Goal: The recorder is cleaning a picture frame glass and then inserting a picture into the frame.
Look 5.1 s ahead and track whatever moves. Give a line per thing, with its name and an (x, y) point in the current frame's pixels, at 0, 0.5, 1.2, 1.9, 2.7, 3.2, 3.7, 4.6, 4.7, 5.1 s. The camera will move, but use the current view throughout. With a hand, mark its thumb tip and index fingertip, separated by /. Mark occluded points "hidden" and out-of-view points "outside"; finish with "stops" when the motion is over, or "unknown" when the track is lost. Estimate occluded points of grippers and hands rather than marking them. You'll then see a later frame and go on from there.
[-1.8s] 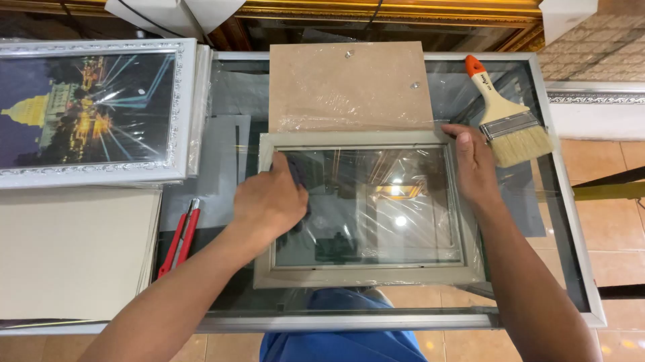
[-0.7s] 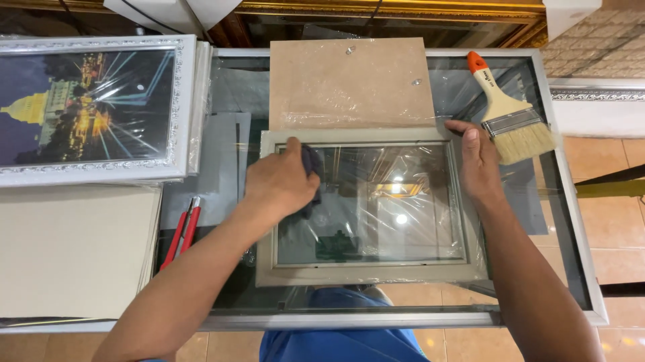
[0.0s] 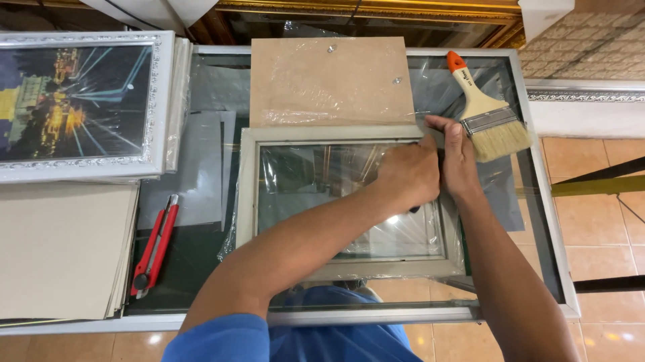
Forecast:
dark blue cloth: (421, 186) (366, 243) (412, 218) (285, 181) (323, 174) (353, 161) (419, 158) (339, 204) (382, 200) (399, 196)
left hand: (429, 168)/(421, 158) (358, 235)/(377, 245) (391, 222)/(413, 214) (292, 193)/(269, 181) (327, 180)/(307, 169) (355, 168)/(337, 155) (423, 163)/(413, 151) (341, 224)/(325, 211) (380, 217)/(370, 203) (399, 206)/(383, 193)

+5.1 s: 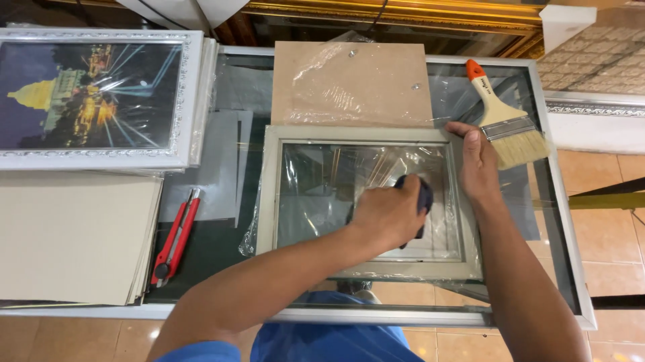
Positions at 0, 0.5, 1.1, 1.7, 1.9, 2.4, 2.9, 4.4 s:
dark blue cloth: (420, 198) (316, 202) (414, 182) (351, 174) (424, 168) (364, 171) (374, 167) (435, 163)
left hand: (421, 209)/(405, 195) (320, 215)/(300, 201) (415, 195)/(400, 181) (354, 185)/(335, 174) (420, 177)/(409, 166) (365, 183)/(348, 169) (375, 176)/(360, 164) (431, 164)/(417, 155)

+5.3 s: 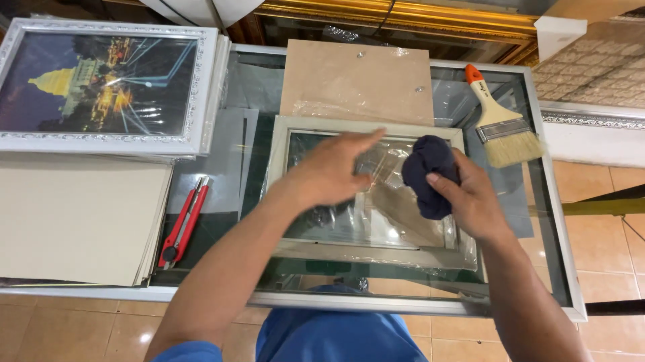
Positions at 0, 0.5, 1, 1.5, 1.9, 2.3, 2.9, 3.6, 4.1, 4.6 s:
dark blue cloth: (430, 175) (402, 153) (289, 151) (405, 181) (377, 155) (313, 146) (437, 153) (308, 151) (294, 172) (299, 234)
beige picture frame with glass: (371, 190) (359, 192) (357, 190) (362, 192) stops
left hand: (367, 181)/(383, 130) (283, 120)/(282, 119) (279, 121)/(280, 123) (290, 125)/(284, 122) stops
right hand: (424, 180)/(423, 161) (395, 165)/(412, 152) (291, 161)/(296, 146) (407, 198)/(407, 166) (364, 171)/(375, 156) (315, 161)/(319, 143) (434, 164)/(444, 154) (308, 166)/(316, 147) (308, 187)/(294, 169) (324, 242)/(296, 244)

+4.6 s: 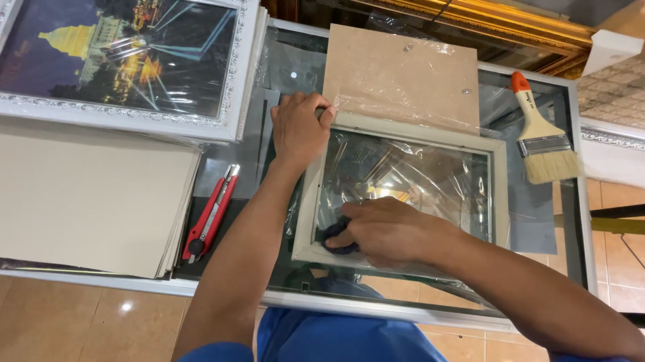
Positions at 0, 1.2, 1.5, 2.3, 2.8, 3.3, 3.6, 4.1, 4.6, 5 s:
dark blue cloth: (339, 237) (370, 256) (369, 254) (483, 211) (355, 172) (477, 172) (330, 154) (450, 171) (439, 194) (327, 185)
beige picture frame with glass: (403, 197) (414, 205) (414, 204) (396, 213) (402, 205) (403, 205) (401, 203) stops
brown backing board: (401, 79) (403, 73) (408, 82) (412, 88) (406, 85) stops
left hand: (332, 111)/(327, 111) (337, 86)/(325, 62) (333, 93)/(329, 69) (386, 79)/(381, 42) (343, 126)/(321, 105) (339, 122)/(320, 116) (339, 123)/(321, 116) (337, 119)/(326, 117) stops
right hand: (367, 249)/(334, 246) (386, 274)/(362, 260) (387, 271)/(361, 257) (482, 223)/(478, 199) (354, 182)/(361, 167) (474, 180)/(487, 173) (334, 168)/(339, 151) (449, 183)/(459, 174) (440, 204)/(443, 192) (327, 204)/(335, 190)

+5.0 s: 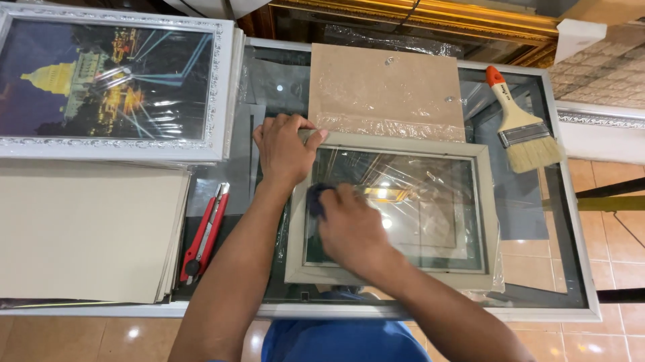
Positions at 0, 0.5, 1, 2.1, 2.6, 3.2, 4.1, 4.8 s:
dark blue cloth: (319, 200) (452, 197) (380, 223) (319, 230) (389, 172) (461, 207) (432, 214) (338, 190)
right hand: (321, 219)/(327, 205) (451, 206)/(462, 199) (386, 239)/(383, 225) (337, 249)/(324, 238) (397, 185)/(390, 173) (467, 225)/(464, 207) (434, 224)/(438, 212) (347, 205)/(348, 189)

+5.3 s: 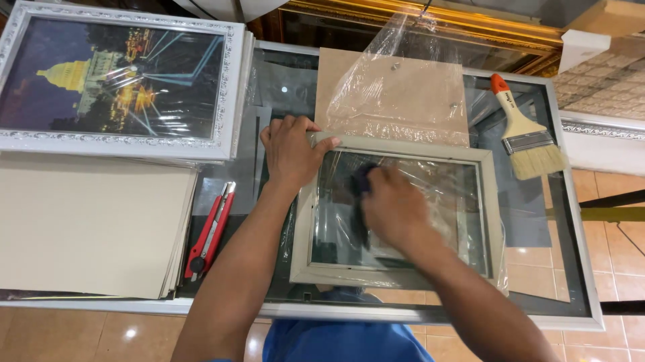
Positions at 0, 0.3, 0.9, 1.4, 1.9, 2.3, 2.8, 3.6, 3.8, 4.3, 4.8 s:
dark blue cloth: (364, 183) (375, 196) (319, 216) (456, 213) (389, 210) (400, 182) (420, 217) (337, 196) (341, 196) (344, 198) (450, 189)
right hand: (368, 197)/(372, 183) (381, 212)/(384, 199) (324, 236)/(327, 219) (453, 228)/(465, 220) (388, 225)/(392, 208) (398, 195)/(403, 182) (424, 229)/(426, 207) (335, 218)/(330, 185) (336, 217)/(334, 185) (334, 224)/(337, 184) (441, 202)/(461, 189)

